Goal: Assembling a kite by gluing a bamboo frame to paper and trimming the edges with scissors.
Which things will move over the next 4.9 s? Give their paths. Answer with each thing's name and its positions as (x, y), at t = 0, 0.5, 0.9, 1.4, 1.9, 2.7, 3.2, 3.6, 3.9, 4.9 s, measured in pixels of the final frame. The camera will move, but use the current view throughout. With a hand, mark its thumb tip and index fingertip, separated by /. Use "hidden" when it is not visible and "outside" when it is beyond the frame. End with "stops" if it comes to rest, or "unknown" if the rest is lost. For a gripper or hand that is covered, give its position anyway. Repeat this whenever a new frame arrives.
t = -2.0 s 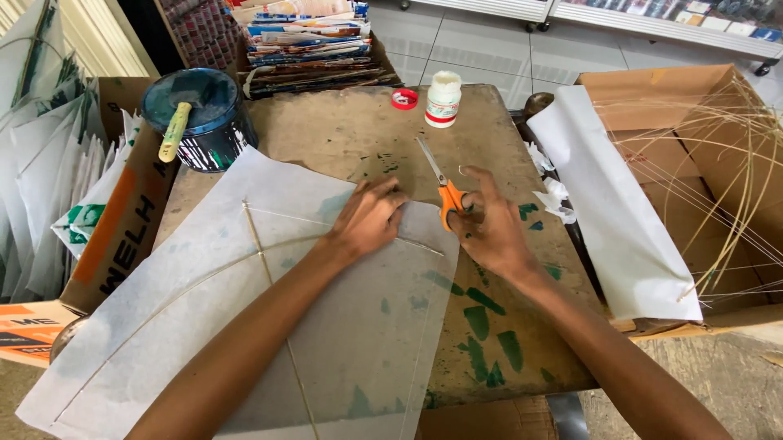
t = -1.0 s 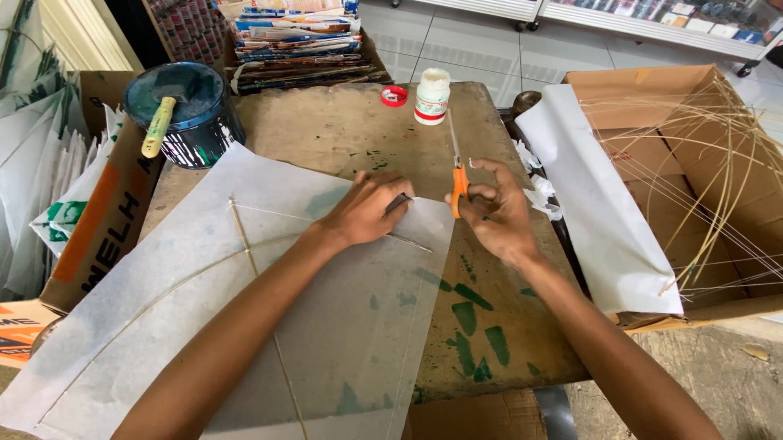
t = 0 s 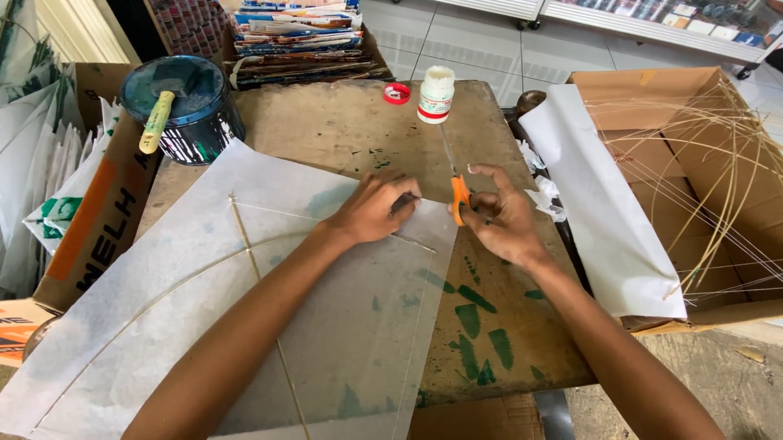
orange-handled scissors: (456, 177) (494, 209) (512, 264) (499, 261) (494, 259) (482, 251) stops
left hand: (415, 202)/(416, 200) (438, 209)/(439, 204) (454, 213)/(452, 208) (456, 214)/(452, 210) stops
right hand: (462, 210)/(466, 169) (495, 236)/(491, 219) (541, 287)/(528, 265) (525, 280)/(506, 251) (521, 278)/(509, 253) (497, 270)/(479, 236) (501, 271)/(482, 237) (500, 270)/(481, 235) stops

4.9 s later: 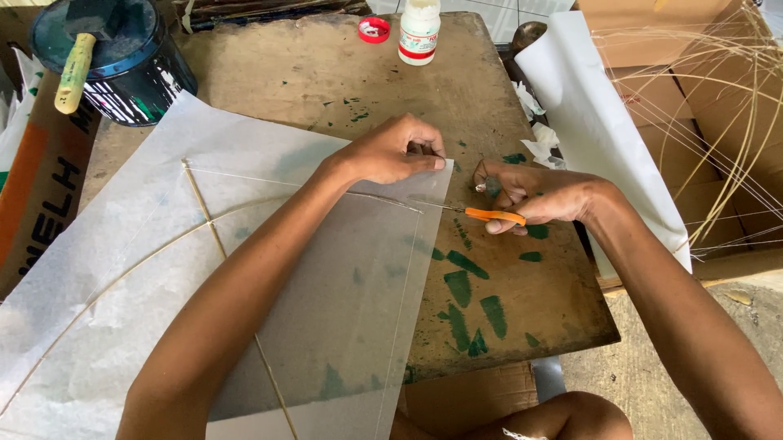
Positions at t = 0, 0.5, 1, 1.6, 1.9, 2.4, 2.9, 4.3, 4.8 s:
orange-handled scissors: (466, 211) (463, 210) (459, 210) (457, 211) (455, 211) (451, 209) (442, 204) (432, 204) (428, 201)
right hand: (491, 228)/(470, 187) (488, 230)/(462, 186) (483, 231)/(460, 188) (480, 230)/(457, 185) (476, 232)/(458, 191) (467, 231)/(450, 187) (457, 219)/(445, 183) (445, 227)/(428, 177) (442, 225)/(432, 188)

